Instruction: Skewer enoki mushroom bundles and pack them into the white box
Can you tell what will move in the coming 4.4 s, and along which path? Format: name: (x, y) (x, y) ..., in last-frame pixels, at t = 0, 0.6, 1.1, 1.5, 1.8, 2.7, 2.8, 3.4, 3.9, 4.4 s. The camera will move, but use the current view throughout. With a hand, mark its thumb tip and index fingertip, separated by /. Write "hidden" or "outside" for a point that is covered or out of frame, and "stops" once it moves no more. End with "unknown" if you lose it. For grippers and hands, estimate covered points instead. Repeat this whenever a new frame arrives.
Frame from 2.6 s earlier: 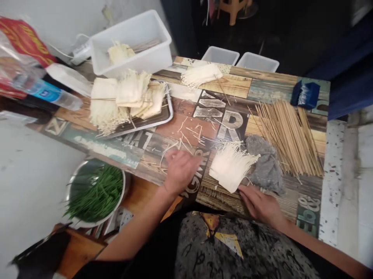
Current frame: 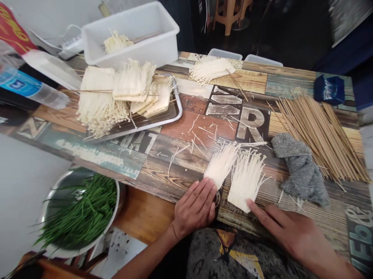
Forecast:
skewered enoki mushroom bunch: (238, 175) (235, 172) (233, 170) (233, 171) (232, 170) (228, 175) (228, 176) (228, 178) (240, 132) (237, 140)
left hand: (210, 203)/(217, 187) (210, 203)/(216, 188) (211, 203)/(216, 187) (210, 203)/(216, 187) (210, 203)/(216, 187) (208, 200)/(214, 184) (211, 200)/(217, 186) (235, 217)/(235, 181) (173, 180)/(163, 157) (168, 191)/(168, 197)
right hand: (274, 218)/(250, 203) (280, 218)/(249, 199) (277, 213)/(247, 196) (283, 219)/(249, 200) (281, 215)/(247, 197) (257, 204)/(252, 196) (258, 204)/(253, 199) (258, 212)/(252, 203) (337, 153)/(314, 144) (323, 168)/(302, 157)

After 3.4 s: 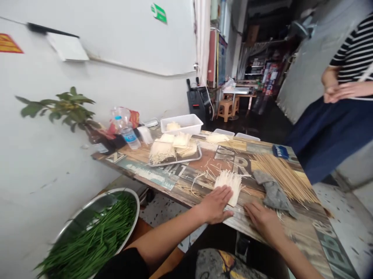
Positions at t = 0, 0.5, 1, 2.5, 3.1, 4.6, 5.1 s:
skewered enoki mushroom bunch: (228, 187) (230, 157) (229, 160) (207, 133) (222, 139) (202, 111) (188, 113)
left hand: (235, 214)/(233, 192) (199, 182)/(197, 167) (195, 189)/(194, 195) (168, 142)/(170, 142) (171, 142)/(171, 143) (196, 114)/(197, 122) (181, 115)/(181, 120)
right hand: (248, 207)/(246, 209) (254, 158)/(253, 159) (252, 162)/(252, 165) (217, 130)/(221, 142) (232, 140)/(235, 150) (191, 116)/(191, 122) (178, 125)/(173, 129)

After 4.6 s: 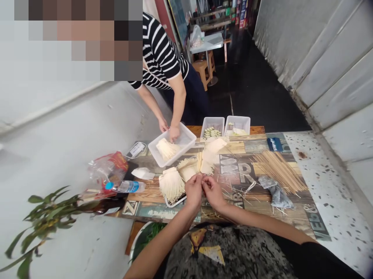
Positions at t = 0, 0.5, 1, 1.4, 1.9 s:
skewered enoki mushroom bunch: (205, 162) (190, 167) (138, 197) (136, 208) (134, 211)
left hand: (202, 173)/(205, 177) (187, 178)/(190, 184) (133, 215)/(138, 227) (130, 225)/(139, 235) (129, 228)/(139, 235)
right hand: (200, 181)/(202, 184) (189, 189)/(186, 194) (179, 172)/(179, 167) (177, 174)/(178, 170) (178, 177)/(179, 173)

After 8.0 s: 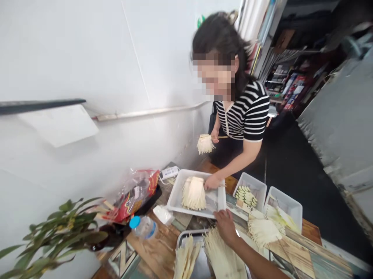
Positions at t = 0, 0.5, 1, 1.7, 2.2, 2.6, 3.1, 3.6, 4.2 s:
skewered enoki mushroom bunch: hidden hidden outside (221, 243) (238, 238) (233, 216) (232, 222) (207, 207) (180, 179)
large white plastic box: (198, 194) (197, 192) (195, 188) (191, 186) stops
right hand: (218, 219)/(214, 213) (211, 219)/(213, 217) (213, 220)/(213, 212) (226, 243)/(208, 273) (237, 255)/(220, 259) (228, 233)/(220, 236) (226, 241)/(223, 248) (201, 228)/(211, 234) (176, 192)/(179, 195)

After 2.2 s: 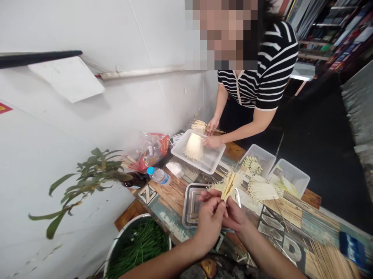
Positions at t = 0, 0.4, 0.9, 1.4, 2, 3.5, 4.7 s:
skewered enoki mushroom bunch: (230, 185) (229, 171) (229, 177) (207, 164) (187, 144) (194, 149) (194, 149)
left hand: (225, 201)/(224, 214) (218, 203)/(221, 204) (203, 211)/(205, 208) (197, 210)/(200, 208) (173, 211)/(178, 213) (199, 222)/(201, 219) (217, 219)/(214, 214)
right hand: (228, 197)/(213, 199) (223, 183)/(216, 186) (222, 190)/(219, 196) (202, 179)/(210, 185) (184, 155)/(186, 158) (242, 211)/(239, 203) (237, 246)/(237, 247)

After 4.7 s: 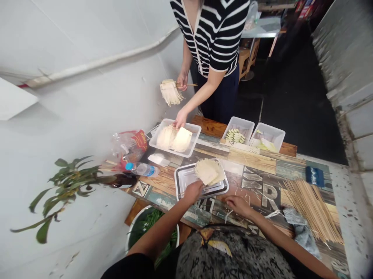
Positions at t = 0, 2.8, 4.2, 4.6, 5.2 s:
stack of enoki mushroom skewers: (209, 171) (178, 141) (177, 142) (180, 142) (178, 140)
left hand: (205, 188)/(203, 186) (178, 129)/(176, 129) (178, 131)/(176, 130) (180, 131)/(178, 130) (174, 135)/(171, 129)

